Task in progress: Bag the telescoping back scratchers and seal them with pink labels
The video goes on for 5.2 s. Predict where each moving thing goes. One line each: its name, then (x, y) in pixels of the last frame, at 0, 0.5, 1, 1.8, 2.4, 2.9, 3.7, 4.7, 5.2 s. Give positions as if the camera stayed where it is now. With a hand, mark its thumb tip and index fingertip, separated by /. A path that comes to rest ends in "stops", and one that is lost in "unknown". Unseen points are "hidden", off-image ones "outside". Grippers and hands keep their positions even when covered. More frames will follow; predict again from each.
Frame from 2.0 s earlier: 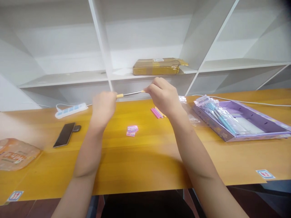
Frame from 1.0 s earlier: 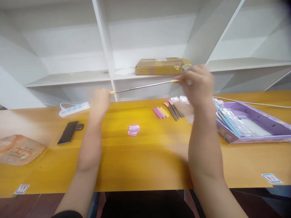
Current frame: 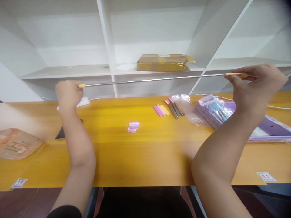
yellow telescoping back scratcher: (156, 80) (160, 75) (161, 75) (134, 85) (133, 87) (146, 81) (168, 74) (171, 79) (141, 89)
left hand: (78, 88)/(81, 93) (78, 85)/(82, 90) (82, 87)/(84, 89) (115, 92)/(118, 96) (115, 93)/(119, 97) (71, 89)/(70, 89) (82, 86)/(79, 90) (96, 89)/(97, 95) (121, 95)/(125, 98)
right hand: (224, 84)/(230, 70) (244, 78)/(236, 64) (241, 73)/(230, 68) (154, 80)/(144, 84) (149, 85)/(144, 86) (217, 74)/(212, 75) (264, 62)/(250, 59) (271, 60)/(244, 77) unknown

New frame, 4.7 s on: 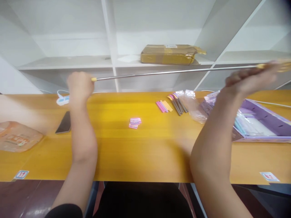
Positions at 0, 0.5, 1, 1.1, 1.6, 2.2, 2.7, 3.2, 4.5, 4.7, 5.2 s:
yellow telescoping back scratcher: (178, 71) (144, 82) (141, 81) (136, 79) (137, 82) (140, 87) (141, 90) (158, 75) (166, 84) (168, 83) (172, 82)
clear plastic sleeve bag: hidden hidden hidden hidden hidden (191, 105) (208, 52) (155, 61) (122, 61) (124, 60) (134, 69)
left hand: (95, 82)/(97, 88) (122, 89)/(126, 92) (126, 88)/(127, 92) (126, 87)/(126, 92) (127, 92)/(125, 94) (127, 94)/(128, 98) (137, 98)/(144, 89) (157, 98)/(152, 102) (130, 58)/(130, 69) (131, 59)/(133, 68) (138, 64)/(140, 73)

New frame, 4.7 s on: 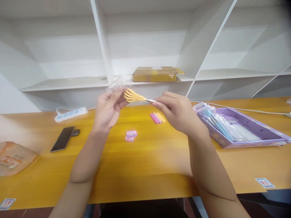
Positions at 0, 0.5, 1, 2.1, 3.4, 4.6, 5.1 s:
yellow telescoping back scratcher: (154, 101) (157, 100) (156, 101) (134, 99) (116, 96) (127, 93) (126, 88)
clear plastic sleeve bag: (117, 86) (126, 93) (129, 93) (113, 92) (108, 92) (125, 91) (121, 83)
left hand: (122, 86)/(125, 91) (128, 90)/(131, 95) (131, 90)/(135, 90) (139, 96)/(141, 99) (147, 100)/(147, 104) (147, 105)/(145, 105) (147, 105)/(144, 106)
right hand: (153, 102)/(157, 112) (157, 101)/(161, 111) (155, 102)/(164, 114) (153, 105)/(161, 116) (148, 105)/(155, 107) (153, 113)/(152, 115) (148, 105)/(149, 109)

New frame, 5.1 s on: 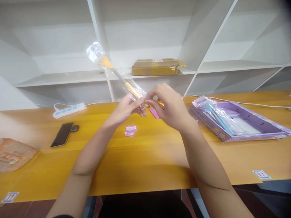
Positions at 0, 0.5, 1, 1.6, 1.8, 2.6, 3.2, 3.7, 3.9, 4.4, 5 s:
yellow telescoping back scratcher: (124, 81) (125, 81) (123, 79) (130, 92) (126, 122) (123, 157) (134, 174) (134, 181) (135, 176) (134, 176) (134, 174)
clear plastic sleeve bag: (118, 76) (120, 76) (118, 73) (128, 85) (125, 117) (123, 156) (134, 170) (134, 174) (134, 172) (134, 172) (133, 170)
pink label: hidden hidden hidden hidden hidden (133, 129) (136, 125) (128, 143) (129, 136) (135, 127) (140, 123)
left hand: (146, 98)/(143, 101) (151, 105)/(143, 103) (151, 105)/(146, 104) (139, 120)/(139, 114) (131, 139)/(133, 135) (124, 133)/(122, 129) (131, 141)/(131, 137) (133, 145)/(130, 135) (134, 148)/(130, 133) stops
right hand: (147, 99)/(148, 103) (147, 100)/(150, 104) (145, 98)/(152, 97) (141, 113)/(143, 123) (133, 142)/(134, 148) (133, 127)/(134, 126) (135, 125)/(133, 123) (133, 142)/(131, 142) (134, 137)/(130, 136) (136, 129)/(135, 126) (138, 126)/(140, 127)

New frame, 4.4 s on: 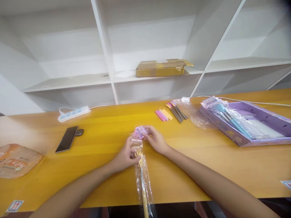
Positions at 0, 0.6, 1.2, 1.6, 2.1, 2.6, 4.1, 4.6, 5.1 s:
yellow telescoping back scratcher: (143, 185) (142, 182) (143, 181) (142, 181) (142, 183) (144, 188) (145, 190) (145, 192) (144, 195)
clear plastic sleeve bag: (143, 180) (142, 178) (142, 177) (142, 177) (142, 178) (144, 183) (144, 184) (144, 186) (144, 188)
pink label: (141, 131) (147, 127) (145, 129) (142, 130) (139, 131) (138, 135) (139, 144) (139, 145) (138, 147)
left hand: (142, 157)/(137, 136) (141, 155)/(137, 137) (140, 151)/(139, 137) (140, 153)/(140, 136) (137, 153)/(138, 135) (135, 152)/(138, 135) (136, 152)/(140, 135) (140, 153)/(136, 130) (140, 153)/(142, 143)
right hand: (142, 133)/(142, 130) (146, 130)/(146, 130) (146, 130)/(146, 138) (142, 132)/(141, 130) (142, 133)/(140, 130) (142, 135)/(139, 134) (145, 142)/(139, 140) (142, 140)/(140, 139) (141, 147)/(139, 147)

